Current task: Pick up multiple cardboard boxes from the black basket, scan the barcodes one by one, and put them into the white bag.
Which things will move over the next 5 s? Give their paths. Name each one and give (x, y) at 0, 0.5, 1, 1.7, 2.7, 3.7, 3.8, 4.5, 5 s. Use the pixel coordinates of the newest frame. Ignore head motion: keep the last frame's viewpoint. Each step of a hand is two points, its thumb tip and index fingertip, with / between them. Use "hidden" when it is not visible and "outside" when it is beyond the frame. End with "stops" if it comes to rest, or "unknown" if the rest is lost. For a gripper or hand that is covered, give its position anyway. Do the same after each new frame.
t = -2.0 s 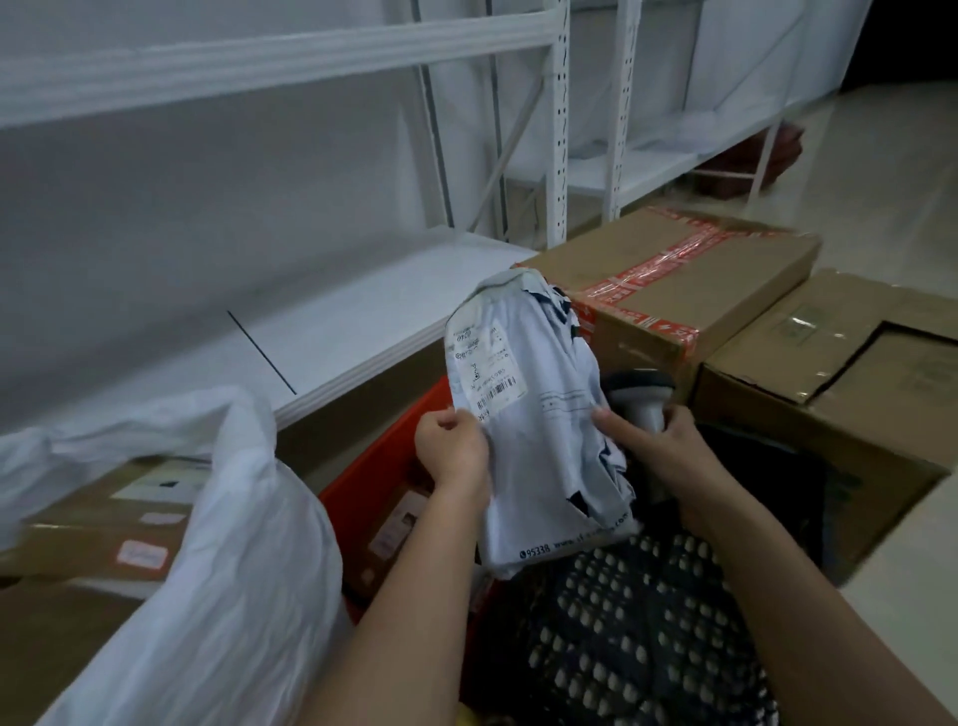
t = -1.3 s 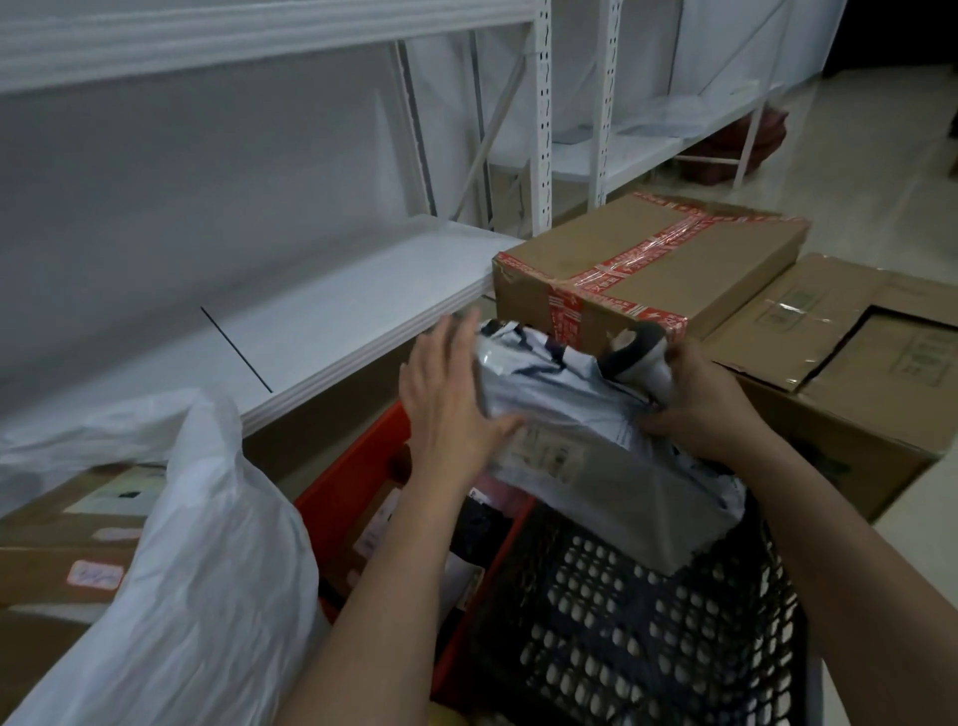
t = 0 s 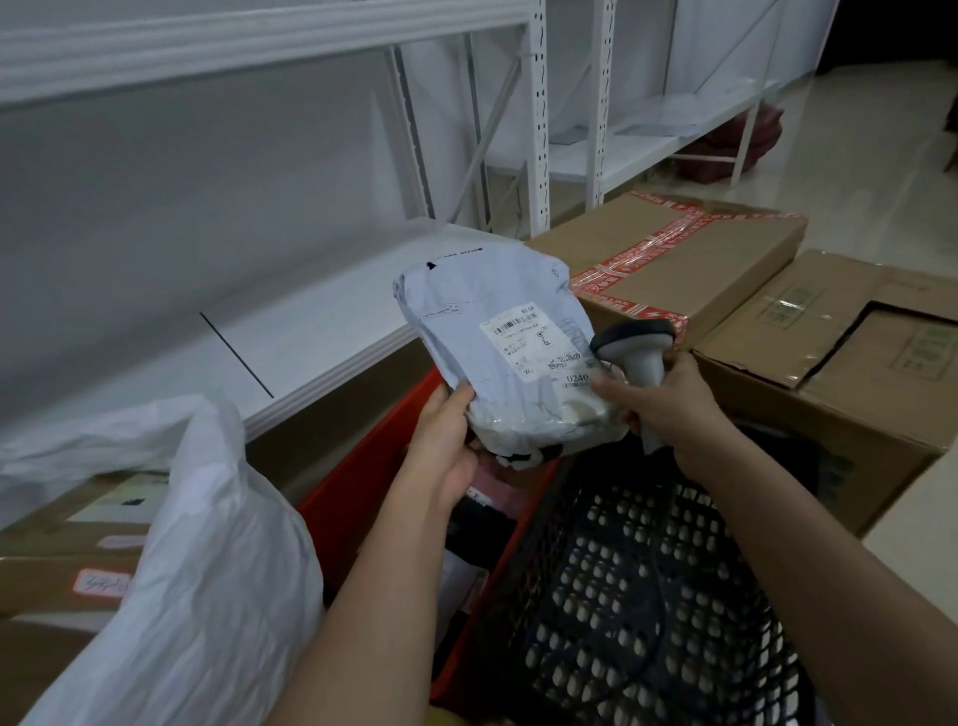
large pale gray plastic mailer: (506, 352) (480, 335) (467, 346) (469, 352) (98, 295) (20, 505) stops
gray handheld barcode scanner: (641, 362) (631, 350) (633, 290) (647, 277) (415, 287) (517, 359) (550, 380) (571, 424) (574, 425)
left hand: (485, 375)/(484, 373) (504, 408)/(486, 393) (501, 414)/(481, 403) (498, 417)/(477, 405) outside (225, 399)/(188, 344) (386, 393)/(366, 352) (411, 515)/(415, 526) (408, 508)/(413, 520)
right hand: (586, 377)/(640, 364) (618, 336)/(615, 362) (632, 254)/(621, 304) (646, 235)/(643, 286) (398, 231)/(390, 276) (518, 325)/(502, 359) (543, 341)/(533, 378) (560, 406)/(552, 426) (563, 411)/(554, 427)

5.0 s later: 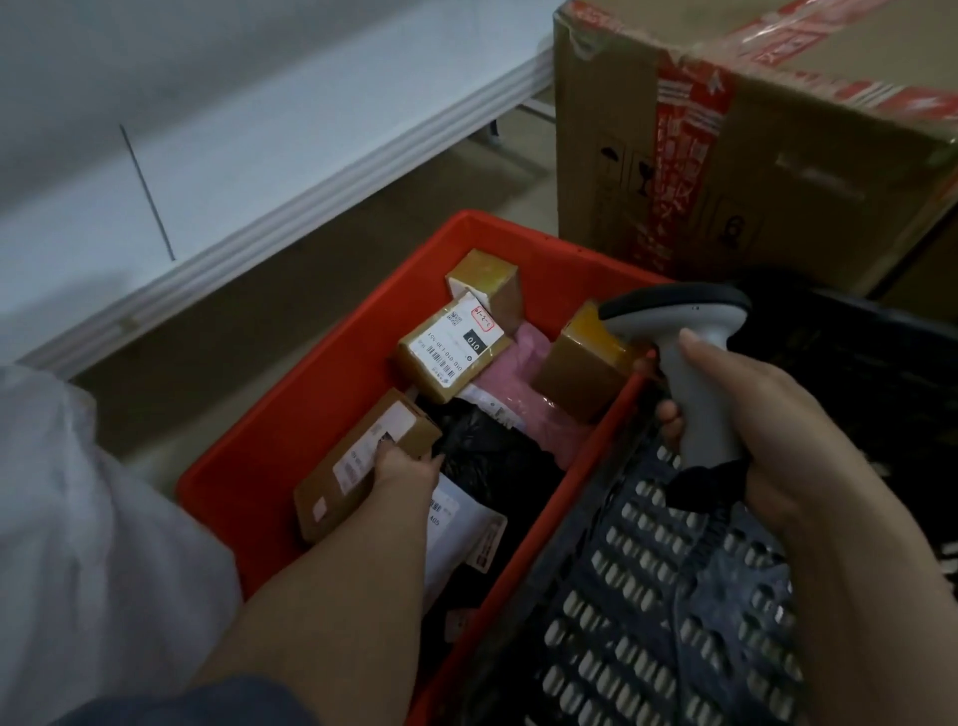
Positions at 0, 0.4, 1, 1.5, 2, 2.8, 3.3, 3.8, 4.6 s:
gray handheld barcode scanner: (689, 359) (854, 311) hidden hidden hidden hidden hidden hidden hidden
flat cardboard box with white label: (364, 461) (394, 431) (607, 237) (547, 243) (505, 268) (518, 248) hidden outside outside
left hand: (395, 434)/(407, 445) (383, 435)/(414, 445) (480, 388)/(544, 347) (533, 390)/(477, 313) (498, 397)/(441, 340) (502, 390)/(434, 321) unknown
right hand: (670, 327)/(641, 356) (784, 267)/(760, 321) unknown

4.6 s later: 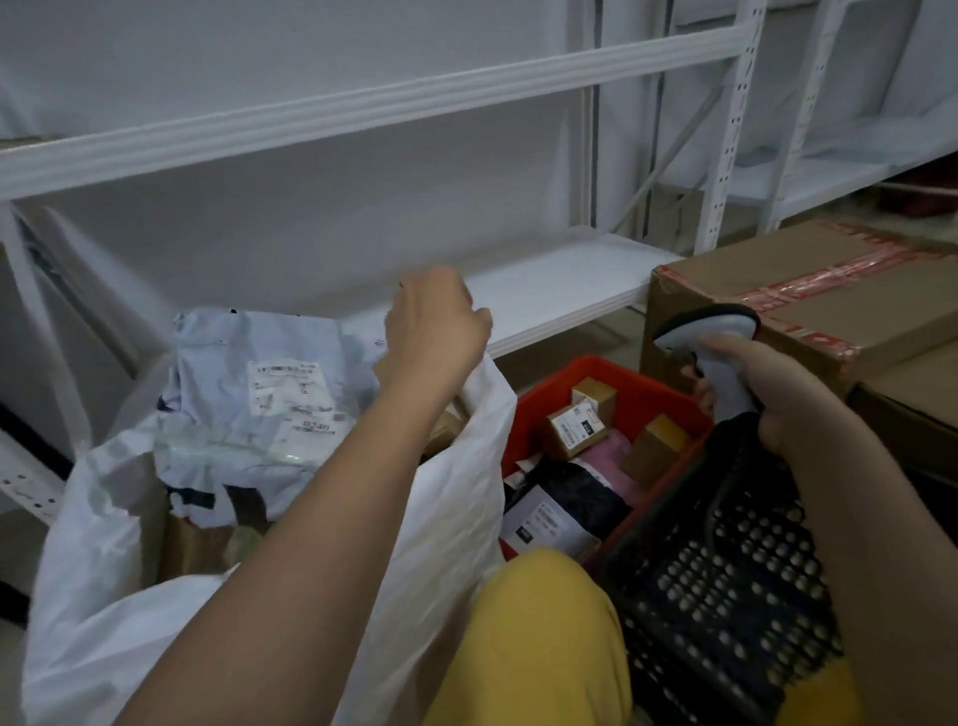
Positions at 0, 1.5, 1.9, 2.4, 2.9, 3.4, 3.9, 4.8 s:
gray handheld barcode scanner: (718, 352) (712, 409) (718, 386) (818, 406) (781, 408) (808, 387) (788, 335) (827, 303)
small taped cardboard box labeled 010: (573, 428) (591, 436) (635, 417) (755, 488) (694, 447) (717, 371) (663, 386) (656, 387)
left hand: (475, 306)/(465, 308) (595, 443)/(567, 428) (621, 412)/(612, 424) (730, 432)/(702, 442) (700, 389)/(670, 393) (702, 382)/(693, 397) (680, 402)/(651, 399) (679, 398)/(640, 399)
right hand: (705, 343)/(702, 359) (701, 395)/(694, 405) (700, 380)/(697, 395) (768, 412)/(799, 419) (766, 430)/(753, 429) (759, 377)/(759, 397) (793, 314)/(772, 351) (830, 271)/(823, 300)

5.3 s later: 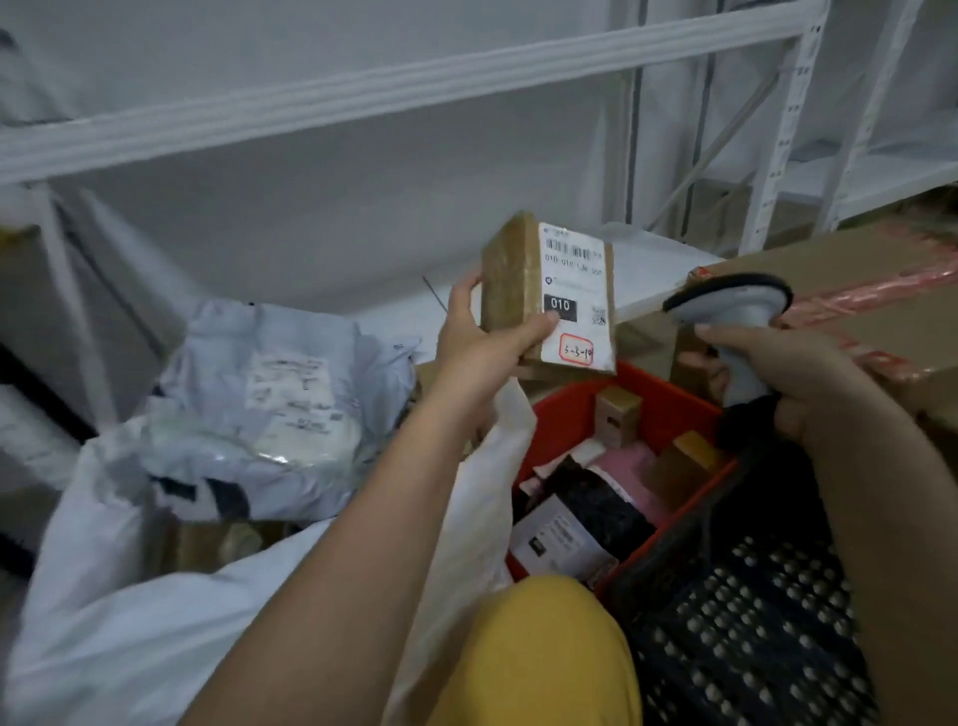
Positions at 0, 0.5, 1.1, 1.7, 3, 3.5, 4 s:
large pale gray plastic mailer: (281, 412) (281, 412) (281, 412) (281, 412) (256, 419) (172, 402) (172, 402)
gray handheld barcode scanner: (737, 326) (548, 401) (542, 394) (594, 367) (558, 328) (550, 339) (544, 374)
small taped cardboard box labeled 010: (551, 296) (343, 356) (367, 364) (422, 449) (432, 454) stops
large white woven sack: (254, 584) (281, 588) (314, 574) (235, 610) (332, 421) (297, 437) (308, 478)
left hand: (558, 313)/(492, 274) (340, 329)/(313, 301) (367, 326)/(352, 328) (423, 372)/(357, 388) (328, 313)/(331, 302) outside (104, 647)/(79, 670)
right hand: (695, 321)/(704, 325) (505, 423)/(537, 438) (509, 422)/(533, 423) (537, 393)/(568, 400) (520, 363)/(554, 359) (513, 359)/(559, 370) (513, 409)/(550, 409)

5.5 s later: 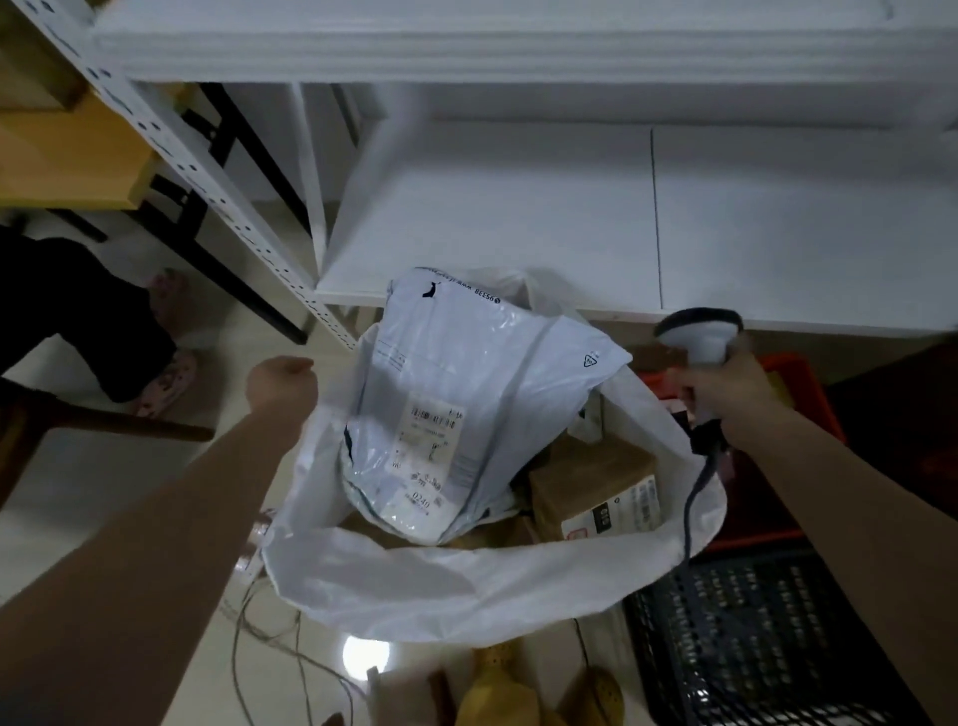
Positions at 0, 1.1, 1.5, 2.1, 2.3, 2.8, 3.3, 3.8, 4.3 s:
gray handheld barcode scanner: (704, 347) (705, 338) (703, 353) (695, 308) (678, 333) (655, 332) (679, 343) (726, 348) (729, 467)
large white woven sack: (494, 486) (487, 476) (498, 495) (491, 464) (493, 462) (491, 460) (493, 466) (486, 449) (495, 447)
left hand: (300, 375)/(312, 368) (334, 354)/(328, 352) (318, 381)/(328, 375) (301, 326)/(304, 328) (325, 322)/(332, 339) (330, 301)/(329, 301) (373, 274)/(350, 287) (291, 242)/(269, 225) (296, 522)/(266, 560)
right hand: (672, 378)/(691, 378) (664, 339)/(677, 363) (665, 381)/(684, 395) (657, 330)/(676, 339) (636, 339)/(654, 353) (623, 370)/(643, 371) (642, 366)/(653, 372) (683, 365)/(699, 378) (680, 455)/(708, 484)

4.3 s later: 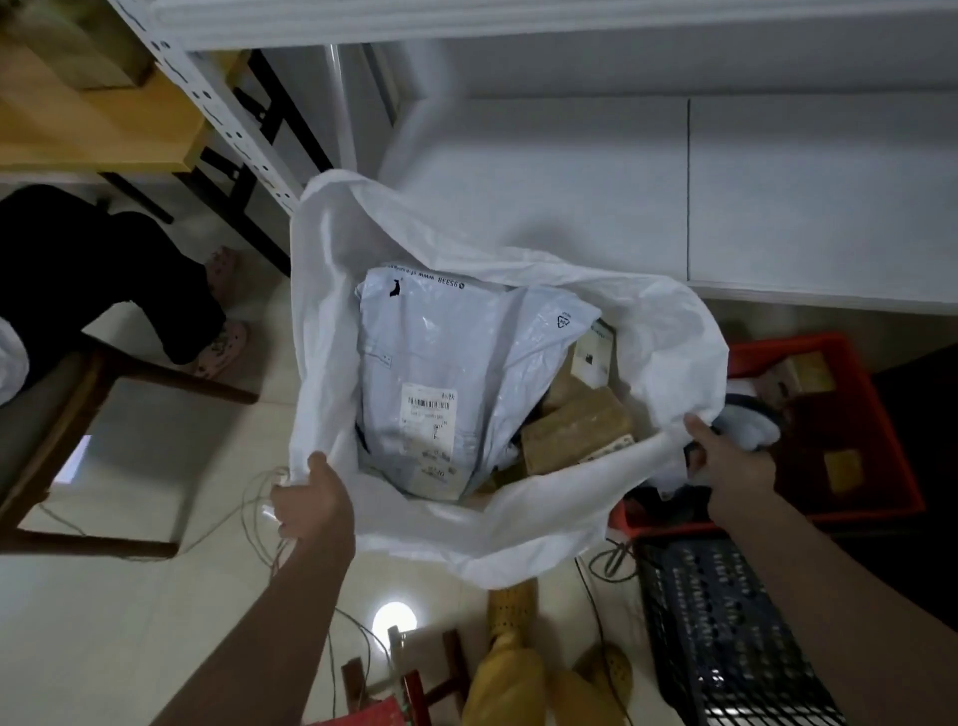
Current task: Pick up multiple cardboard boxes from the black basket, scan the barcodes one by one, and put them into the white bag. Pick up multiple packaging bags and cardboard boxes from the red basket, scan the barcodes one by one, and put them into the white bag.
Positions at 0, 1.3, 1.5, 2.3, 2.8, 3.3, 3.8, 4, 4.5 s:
gray handheld barcode scanner: (741, 427) (737, 439) (778, 407) (803, 465) outside outside (821, 461) (797, 457) (807, 460)
large white woven sack: (501, 397) (468, 426) (463, 406) (466, 419) (386, 377) stops
left hand: (314, 454)/(288, 490) (305, 484)/(296, 486) (275, 473)/(262, 468) (394, 436)/(377, 405) (736, 467)/(707, 503) (779, 501)/(771, 490) (658, 454)/(650, 429) (647, 462)/(639, 412) (655, 448)/(643, 425)
right hand: (689, 412)/(720, 446) (682, 439)/(710, 469) (700, 422)/(737, 432) (739, 471)/(760, 491) outside outside (797, 471)/(804, 468) (780, 464)/(782, 465) (791, 459)/(786, 462)

